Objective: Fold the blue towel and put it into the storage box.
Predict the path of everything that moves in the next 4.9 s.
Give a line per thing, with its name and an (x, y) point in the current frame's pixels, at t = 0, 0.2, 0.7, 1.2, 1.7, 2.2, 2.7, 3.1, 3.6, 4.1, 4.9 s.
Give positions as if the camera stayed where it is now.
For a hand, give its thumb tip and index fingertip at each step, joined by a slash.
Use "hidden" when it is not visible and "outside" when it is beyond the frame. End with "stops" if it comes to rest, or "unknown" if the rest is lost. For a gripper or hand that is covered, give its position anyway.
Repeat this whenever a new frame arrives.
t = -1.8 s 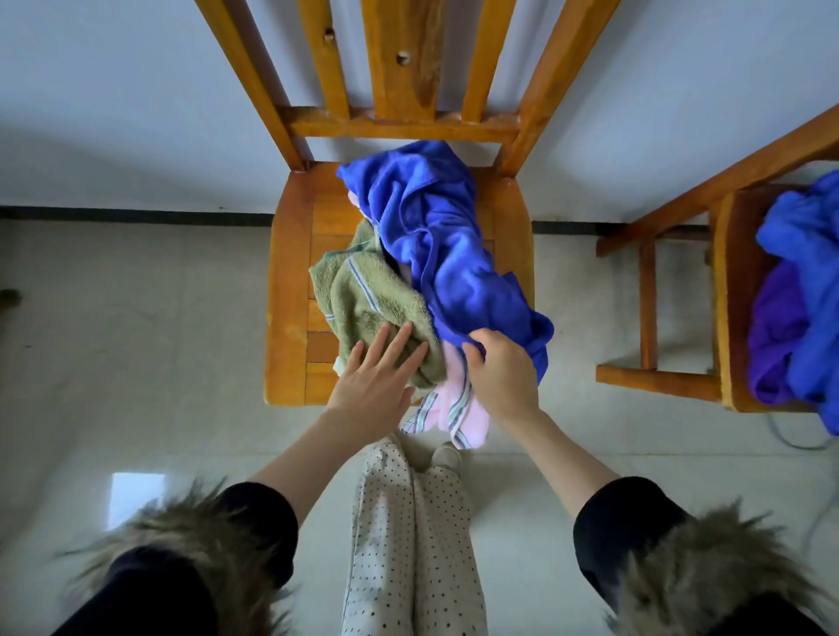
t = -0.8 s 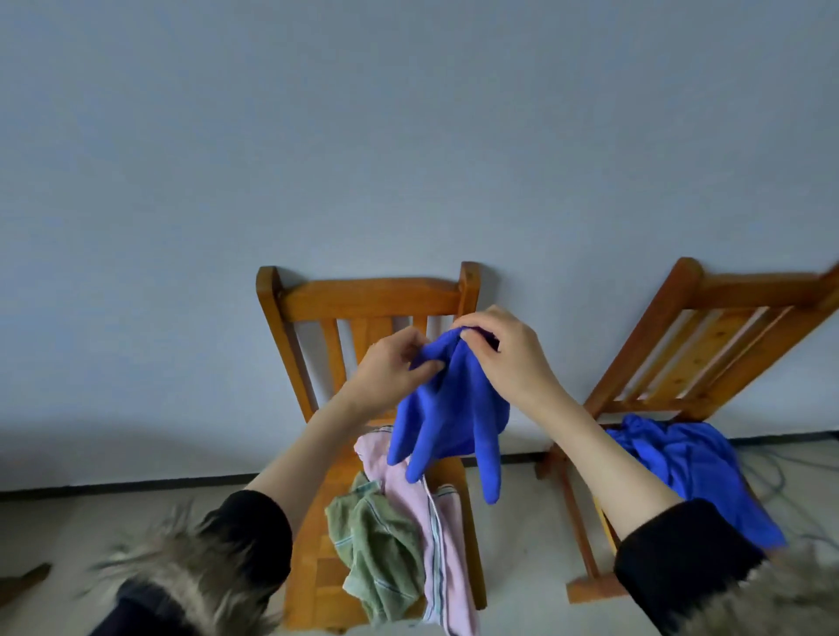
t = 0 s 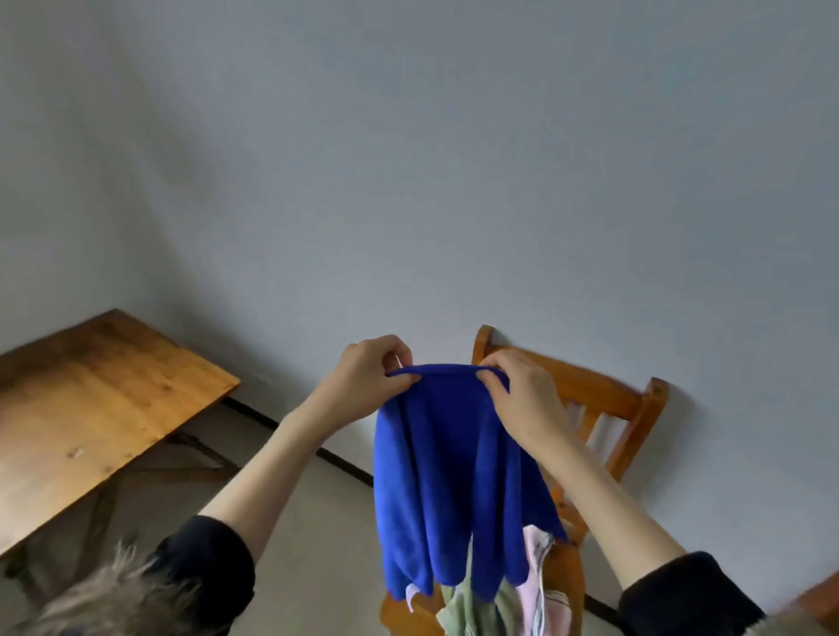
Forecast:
royal blue microfiber towel: (455, 472) (366, 442) (78, 501) outside outside outside outside (15, 433) (12, 436) outside (1, 442)
left hand: (412, 374)/(409, 373) (312, 392)/(298, 395) outside outside outside outside outside outside outside outside outside
right hand: (479, 369)/(477, 368) (391, 358)/(385, 358) (128, 375)/(171, 385) (51, 385)/(54, 388) (57, 334)/(77, 335) (54, 332)/(62, 334) (63, 344)/(67, 347) (1, 433)/(8, 419) outside outside (35, 450)/(43, 427)

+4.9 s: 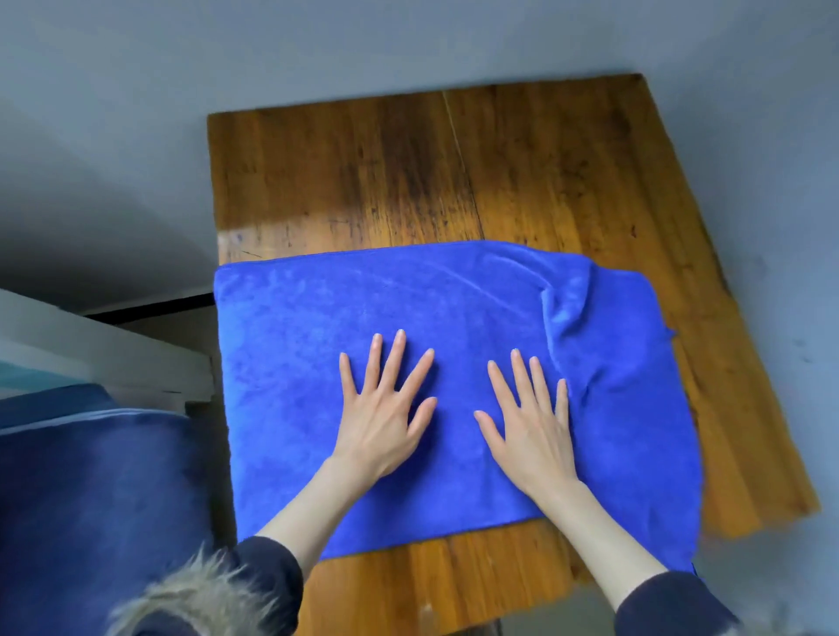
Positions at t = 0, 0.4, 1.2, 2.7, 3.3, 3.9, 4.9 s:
royal blue microfiber towel: (459, 400) (459, 400) (506, 381) (585, 367) (607, 385) (595, 368) (676, 392)
left hand: (430, 398)/(426, 351) (532, 414)/(529, 372) (603, 385)/(602, 347) (738, 398)/(745, 390) (717, 279)/(715, 277) (672, 305)/(683, 273) (727, 251)/(718, 254)
right hand: (477, 412)/(494, 361) (632, 406)/(650, 371) (683, 396)/(707, 363) (783, 419)/(791, 410) (808, 402)/(799, 412) (772, 434)/(774, 443) outside

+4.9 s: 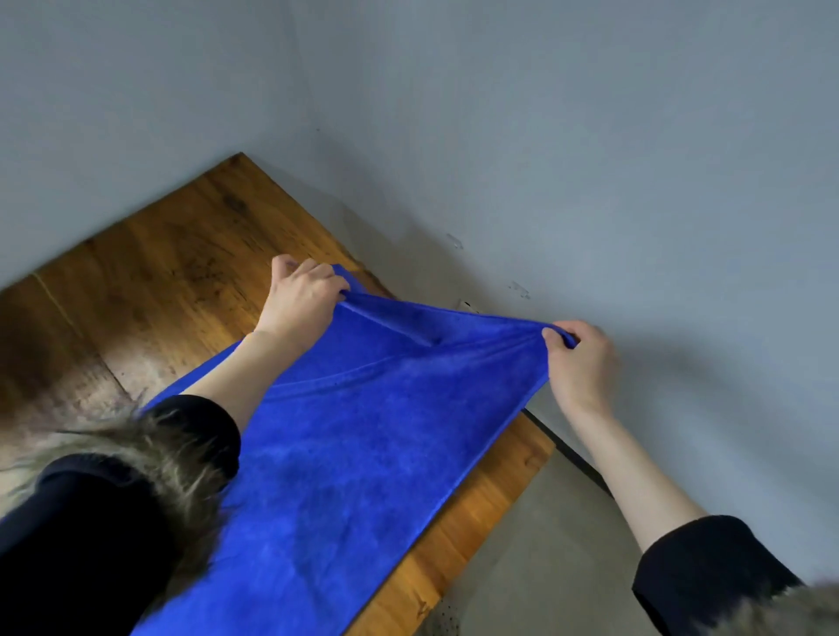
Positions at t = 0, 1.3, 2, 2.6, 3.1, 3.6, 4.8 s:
royal blue microfiber towel: (328, 452) outside (104, 631) outside (155, 624) (149, 633) hidden
left hand: (332, 285)/(338, 287) outside outside outside outside outside unknown
right hand: (552, 327)/(549, 325) outside outside outside outside outside unknown

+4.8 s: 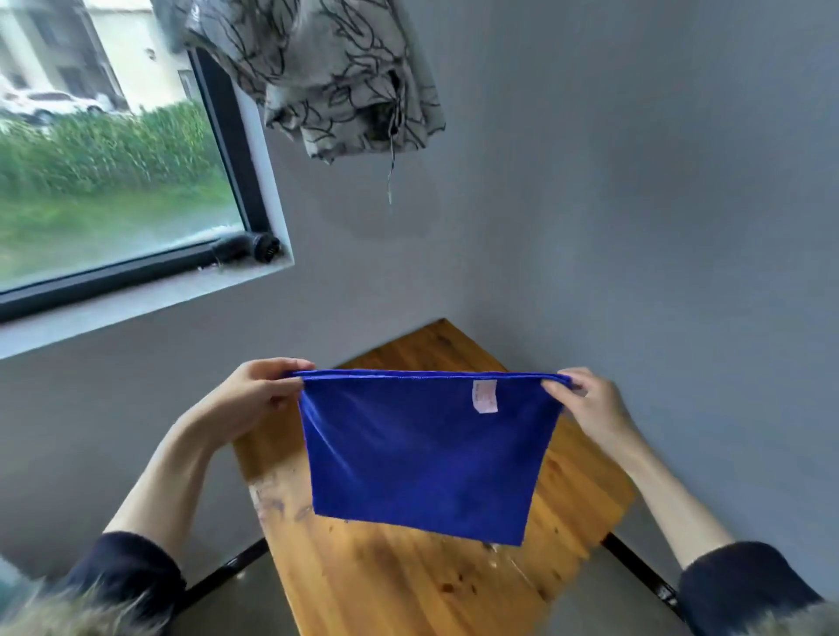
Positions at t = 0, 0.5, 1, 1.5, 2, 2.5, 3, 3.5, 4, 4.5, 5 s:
royal blue microfiber towel: (426, 452) (409, 392) (372, 396) (399, 382) (389, 376) (382, 409) (390, 448) (420, 585) (419, 557) (405, 541) (405, 541)
left hand: (301, 386)/(317, 373) (260, 312)/(265, 320) (227, 294)/(227, 288) (252, 353)/(256, 345) (246, 334)/(248, 322) (257, 356)/(267, 356) (276, 463)/(281, 458) (312, 612)/(319, 615) (320, 548)/(327, 552) (350, 556)/(346, 530) (402, 573)/(394, 538)
right hand: (543, 383)/(540, 385) (541, 310)/(541, 299) (520, 308)/(514, 300) (536, 279)/(533, 276) (528, 282)/(529, 271) (505, 318)/(496, 318) (512, 412)/(501, 408) (538, 549)/(530, 542) (508, 510)/(503, 505) (464, 524)/(465, 502) (436, 569)/(439, 529)

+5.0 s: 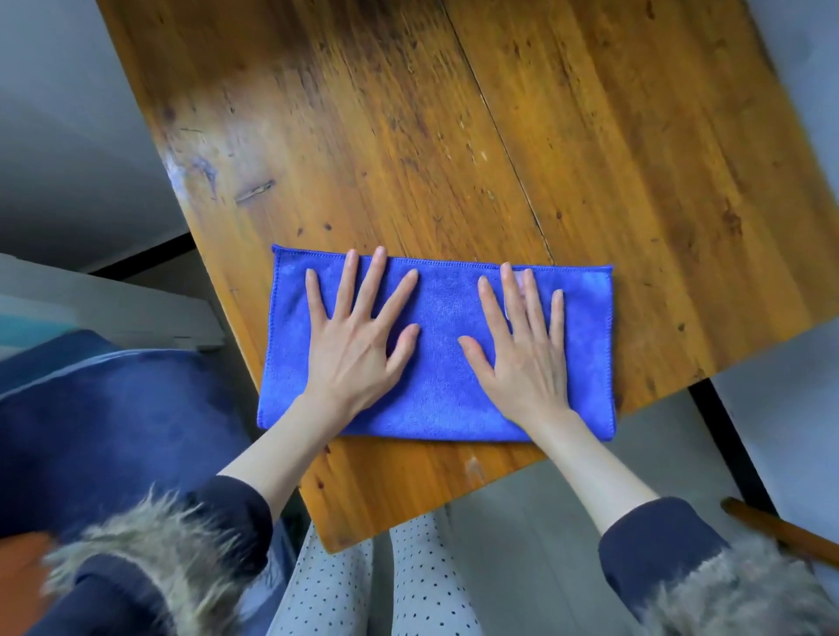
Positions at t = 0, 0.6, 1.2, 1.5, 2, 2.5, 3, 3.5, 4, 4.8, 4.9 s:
royal blue microfiber towel: (439, 348) (439, 348) (439, 348) (379, 310) (284, 286) (334, 301) (459, 289) (458, 281) (453, 286) stops
left hand: (411, 326)/(407, 273) (372, 334)/(366, 286) (277, 344)/(243, 341) (272, 333)/(252, 344) (181, 320)/(189, 328) (249, 230)/(234, 250) (474, 354)/(489, 339) (415, 360)/(453, 307) (414, 362)/(462, 321) (435, 254)/(437, 210) (436, 260)/(438, 213)
right hand: (466, 333)/(488, 278) (508, 357)/(533, 312) (391, 381)/(412, 323) (386, 381)/(406, 321) (324, 356)/(338, 300) (435, 370)/(445, 323) (531, 339)/(503, 339) (499, 302)/(505, 304) (519, 257)/(512, 280) (475, 252)/(492, 208) (477, 251)/(493, 208)

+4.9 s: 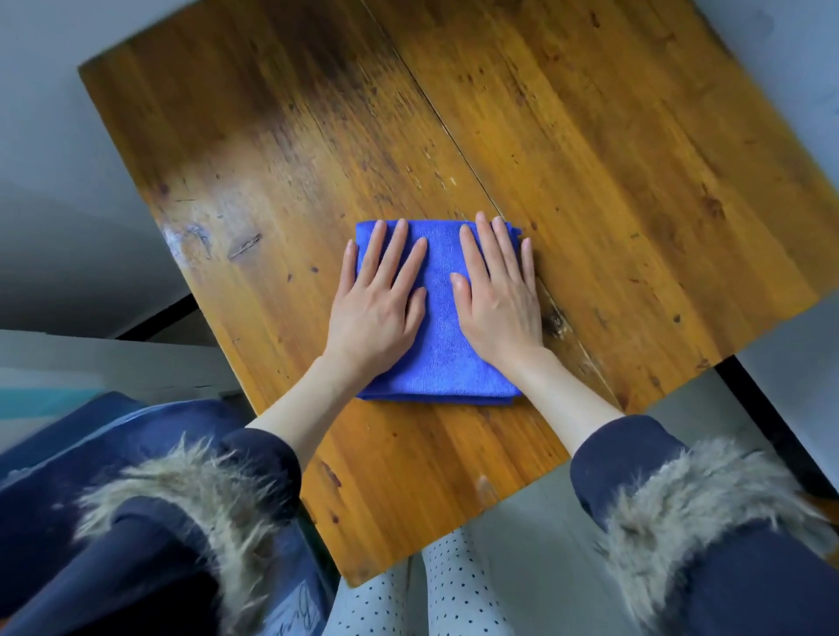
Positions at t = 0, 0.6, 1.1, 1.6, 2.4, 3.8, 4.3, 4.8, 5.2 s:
royal blue microfiber towel: (439, 311) (439, 311) (435, 310) (428, 361) outside outside outside outside outside
left hand: (419, 287)/(415, 242) (390, 357)/(401, 318) (381, 283)/(370, 297) (368, 363)/(363, 343) outside outside outside outside outside
right hand: (458, 272)/(468, 229) (475, 357)/(479, 313) (497, 290)/(510, 314) (476, 331)/(480, 336) (74, 583)/(51, 597) outside outside outside outside

